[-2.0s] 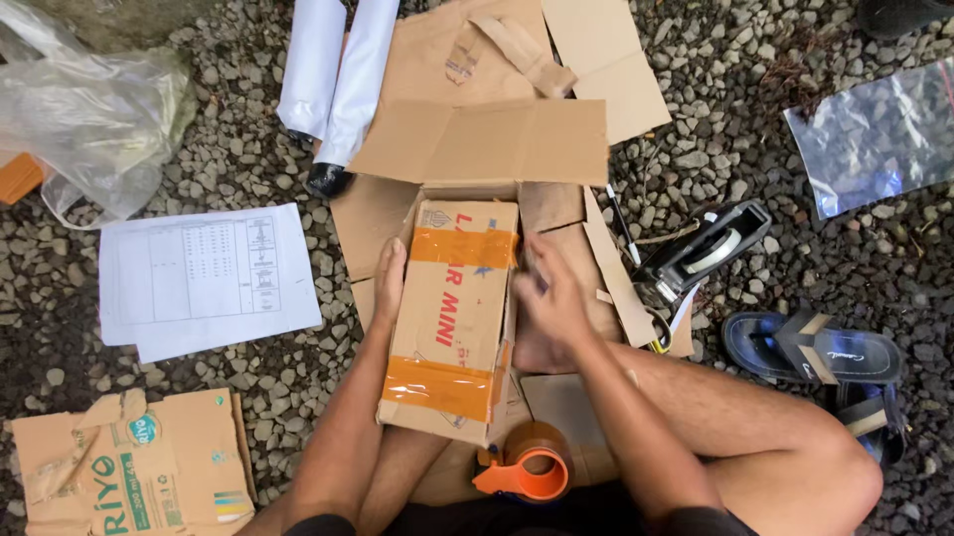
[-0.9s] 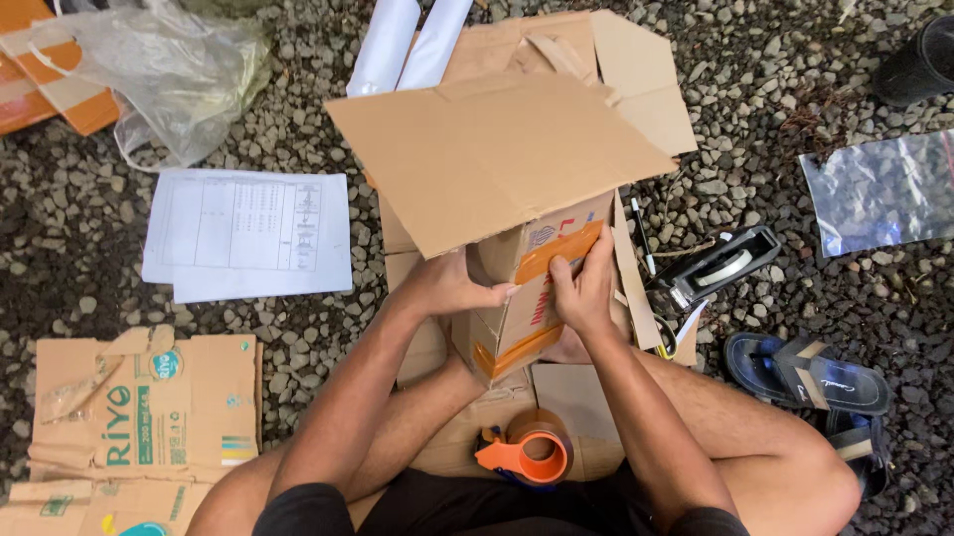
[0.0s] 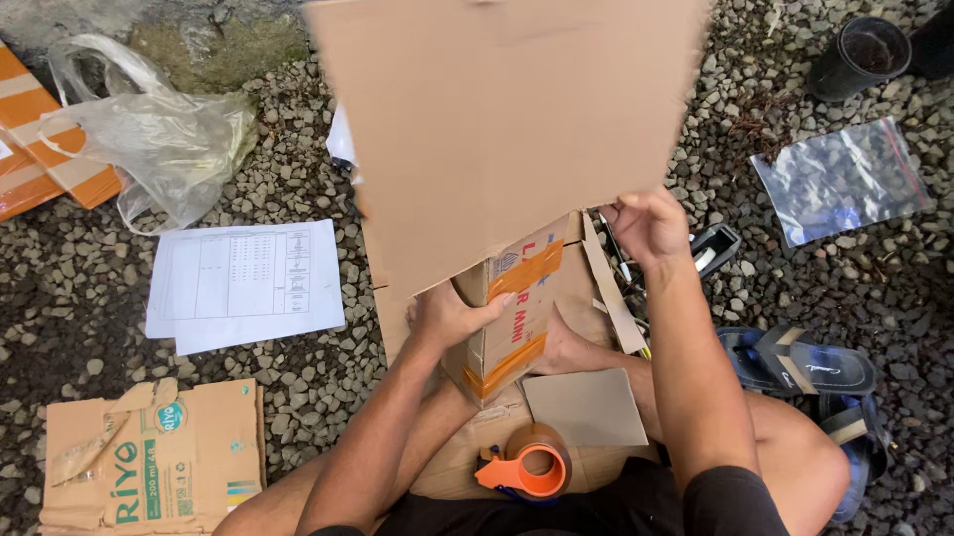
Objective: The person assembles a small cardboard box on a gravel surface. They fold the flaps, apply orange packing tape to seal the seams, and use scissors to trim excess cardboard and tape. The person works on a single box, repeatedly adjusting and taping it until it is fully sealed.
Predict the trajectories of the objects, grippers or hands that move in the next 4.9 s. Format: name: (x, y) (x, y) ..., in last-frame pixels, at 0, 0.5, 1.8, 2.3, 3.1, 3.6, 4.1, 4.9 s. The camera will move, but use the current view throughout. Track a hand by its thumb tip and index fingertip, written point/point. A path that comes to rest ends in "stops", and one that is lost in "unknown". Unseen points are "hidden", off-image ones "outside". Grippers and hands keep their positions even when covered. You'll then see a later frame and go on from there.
cardboard box with red lettering and orange tape: (504, 298) (509, 294) (517, 327) (523, 367) (478, 400) (484, 377) (482, 325) (490, 328)
left hand: (508, 301)/(485, 256) (497, 288)/(467, 234) (472, 370)/(456, 329) (505, 473)/(564, 309) (440, 488)/(519, 342) (492, 454)/(523, 338) (462, 517)/(407, 390) (413, 285)/(405, 257)
right hand: (630, 195)/(615, 165) (722, 225)/(709, 213) (586, 300)/(578, 265) (560, 400)/(587, 277) (477, 508)/(543, 323) (494, 460)/(517, 322) (516, 371)/(552, 277) (527, 272)/(504, 267)

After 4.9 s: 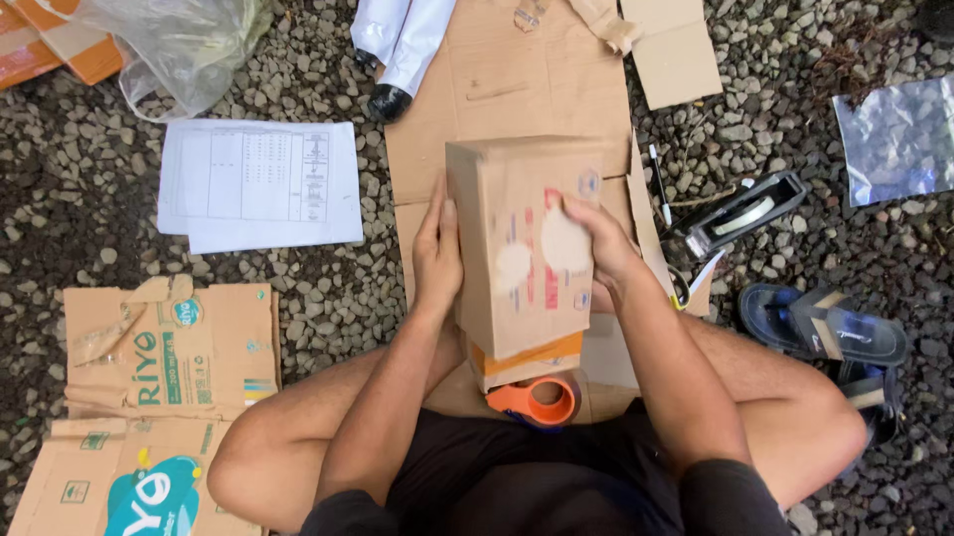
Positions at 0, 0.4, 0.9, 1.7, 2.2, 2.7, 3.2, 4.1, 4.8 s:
cardboard box with red lettering and orange tape: (525, 261) (522, 243) (518, 290) (573, 456) (583, 498) (584, 432) (551, 473) (618, 292) (538, 318)
left hand: (449, 206)/(441, 174) (472, 207)/(457, 161) (452, 252)/(504, 233) (507, 473)/(502, 475) (510, 508)/(509, 515) (466, 411)/(515, 355) (436, 265)/(429, 259) (491, 386)/(496, 331) (497, 395)/(522, 339)
right hand: (573, 205)/(546, 197) (562, 182)/(533, 172) (563, 245)/(581, 202) (637, 497)/(667, 515) outside (586, 443)/(592, 308) (517, 454)/(506, 364) (600, 413)/(635, 328) (611, 449)/(650, 311)

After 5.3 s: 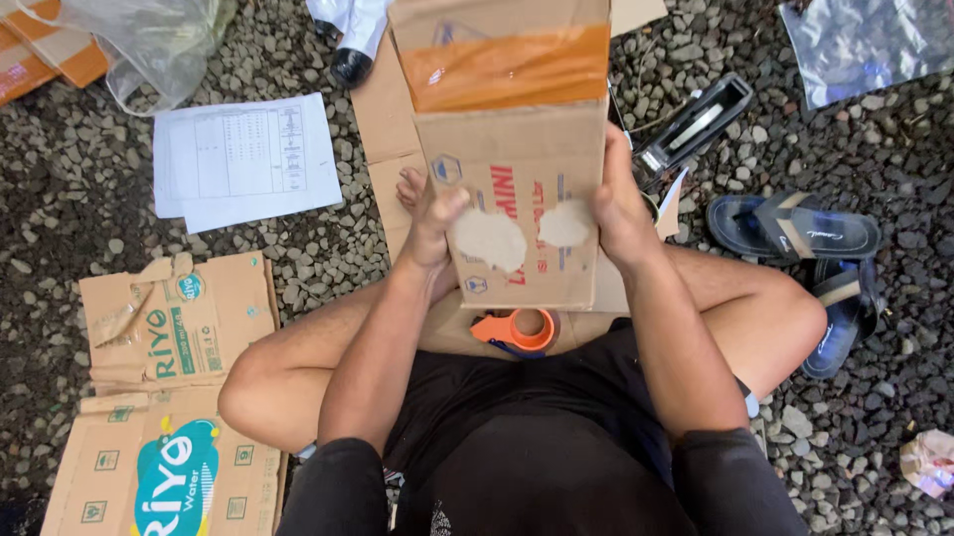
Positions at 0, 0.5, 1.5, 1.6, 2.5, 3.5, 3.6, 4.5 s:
cardboard box with red lettering and orange tape: (510, 149) (477, 171) (587, 207) (581, 190) (494, 111) (499, 123) stops
orange and blue packing tape dispenser: (517, 329) (517, 329) (517, 329) (517, 329) (521, 312) (480, 120) (481, 116) (484, 125)
left hand: (457, 195)/(462, 151) (413, 217)/(441, 163) (506, 292)/(509, 158) (507, 265)/(511, 143) (516, 167)/(477, 87) (455, 89)/(469, 109) (458, 89)/(466, 109) (454, 109)/(466, 93)
right hand: (591, 184)/(580, 115) (501, 260)/(580, 148) (613, 146)/(576, 139) (616, 142)/(579, 137) (534, 331)/(538, 317) (475, 91)/(496, 121) (473, 88)/(494, 119) (471, 89)/(507, 106)

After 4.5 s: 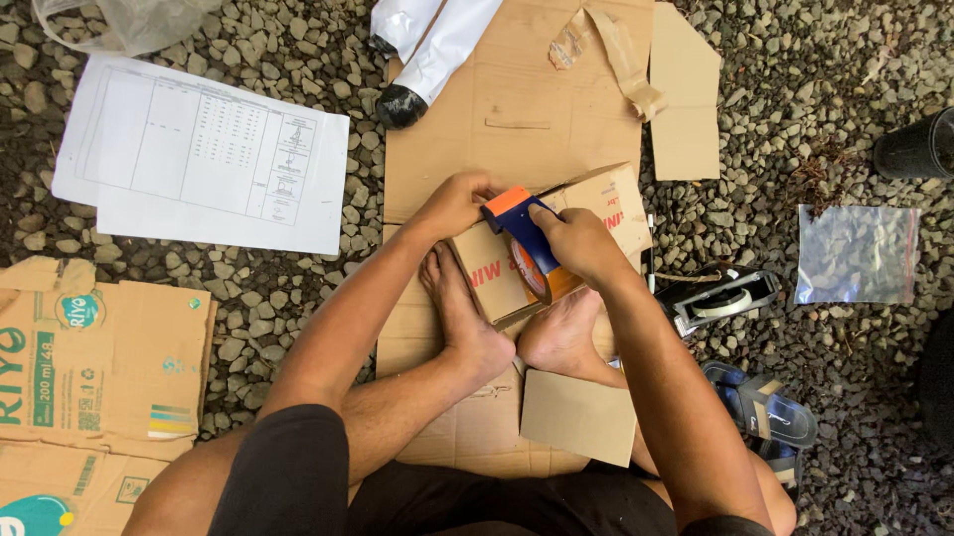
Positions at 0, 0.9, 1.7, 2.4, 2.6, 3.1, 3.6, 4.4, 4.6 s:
cardboard box with red lettering and orange tape: (549, 243) (547, 245) (546, 237) (557, 233) (557, 233) (552, 223) (553, 224) (547, 222) (544, 226)
orange and blue packing tape dispenser: (526, 238) (602, 286) (612, 445) (605, 462) (589, 421) (565, 311) (569, 327) (575, 350) (588, 364)
left hand: (496, 204)/(513, 192) (486, 243)/(517, 217) (505, 305)/(509, 233) (557, 388)/(560, 395) (547, 345)/(544, 343) (526, 257)/(513, 225) (512, 290)/(541, 255) (505, 302)/(525, 287) (503, 305)/(504, 297)
right hand: (534, 209)/(554, 227) (566, 256)/(582, 268) (623, 434)/(620, 388) (580, 478)/(628, 436) (572, 448)/(611, 397) (557, 344)/(578, 292) (562, 358)/(573, 300) (567, 336)/(560, 302) (590, 361)/(588, 320)

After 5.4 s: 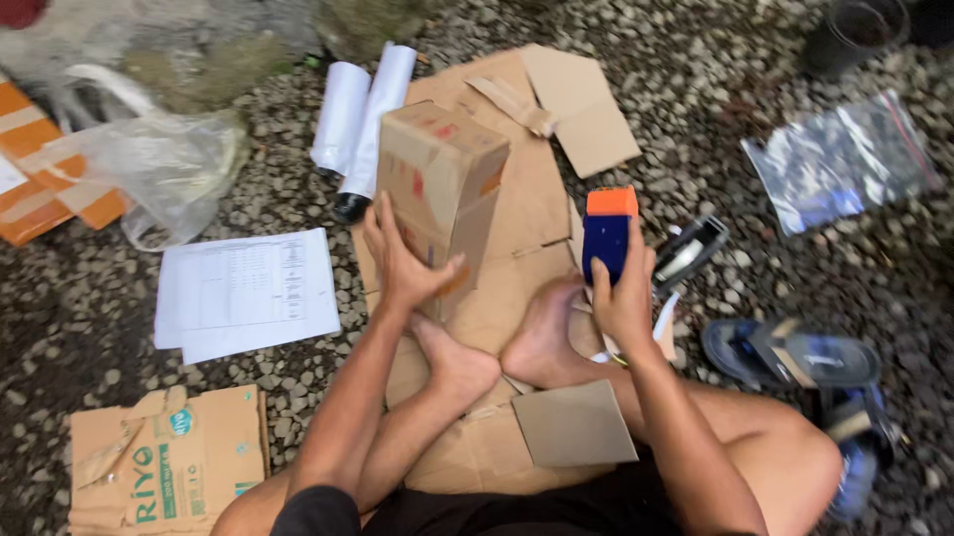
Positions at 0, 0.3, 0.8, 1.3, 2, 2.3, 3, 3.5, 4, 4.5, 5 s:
cardboard box with red lettering and orange tape: (438, 201) (452, 237) (490, 253) (501, 273) (517, 333) (448, 343) (427, 368) (482, 331) (475, 310) (485, 312) (485, 304)
orange and blue packing tape dispenser: (608, 235) (568, 219) (561, 228) stops
small plain rectangular cardboard piece: (575, 424) (575, 424) (575, 424) (575, 424) (575, 424) (575, 424) (575, 424) (575, 424) (539, 460) (528, 464) (605, 404)
left hand: (463, 261)/(384, 195) (482, 317)/(390, 261) (528, 330)/(432, 286) (476, 322)/(434, 224) (489, 376)/(448, 279) (431, 386)/(417, 296) (340, 406)/(398, 314) (425, 368)/(446, 366) (458, 330)/(479, 320) (460, 325)/(423, 301) (469, 337)/(478, 327)
right hand: (592, 266)/(627, 224) (549, 245)/(552, 204) (492, 313)/(552, 235) (528, 319)/(531, 287) (542, 334)/(572, 276) (443, 465)/(490, 372) (472, 430)/(435, 362) (549, 380)/(510, 361) (590, 448)/(597, 429) (552, 469)/(576, 452) (627, 446)/(635, 416)

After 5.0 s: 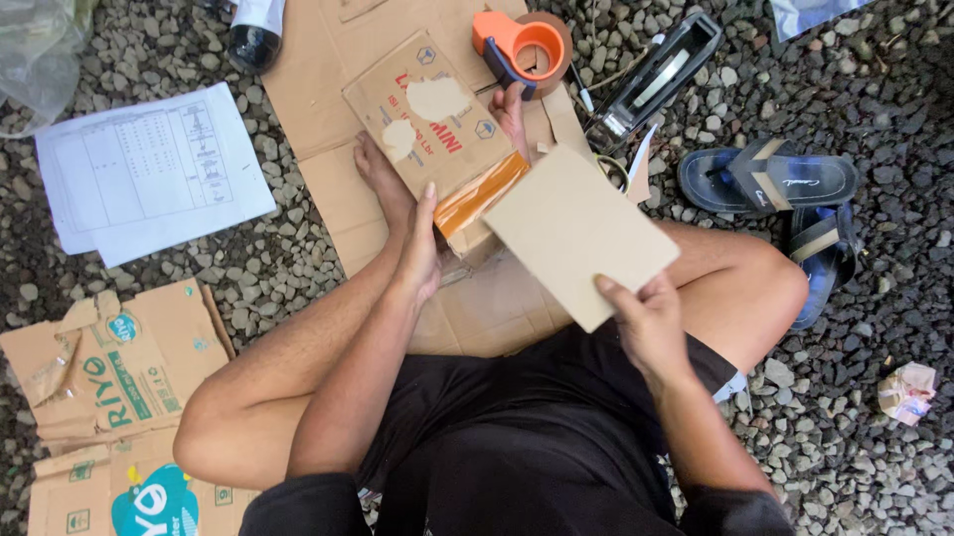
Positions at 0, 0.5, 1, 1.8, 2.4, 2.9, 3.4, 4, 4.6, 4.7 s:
cardboard box with red lettering and orange tape: (440, 146) (442, 142) (433, 135) (447, 137) (444, 118) (436, 122) (437, 125) (433, 124) (458, 139) (455, 138)
small plain rectangular cardboard piece: (581, 235) (537, 236) (535, 208) (528, 206) (468, 155) (460, 164) (464, 167) (453, 176) (458, 166) (460, 160)
left hand: (426, 189)/(438, 183) (443, 198)/(467, 190) (424, 184)/(433, 153) (451, 193)/(433, 181) (463, 231)/(437, 146) (480, 216)/(457, 158) (476, 207)/(454, 162) (448, 207)/(451, 160) (443, 43)/(407, 55) (443, 42)/(405, 53)
right hand: (604, 280)/(612, 251) (605, 258)/(604, 235) (612, 227)/(616, 214) (600, 237)/(618, 228) (507, 265)/(522, 161) (510, 263)/(516, 169) (511, 261)/(520, 175) (465, 268)/(491, 181) (466, 289)/(464, 229) (463, 279)/(459, 222)

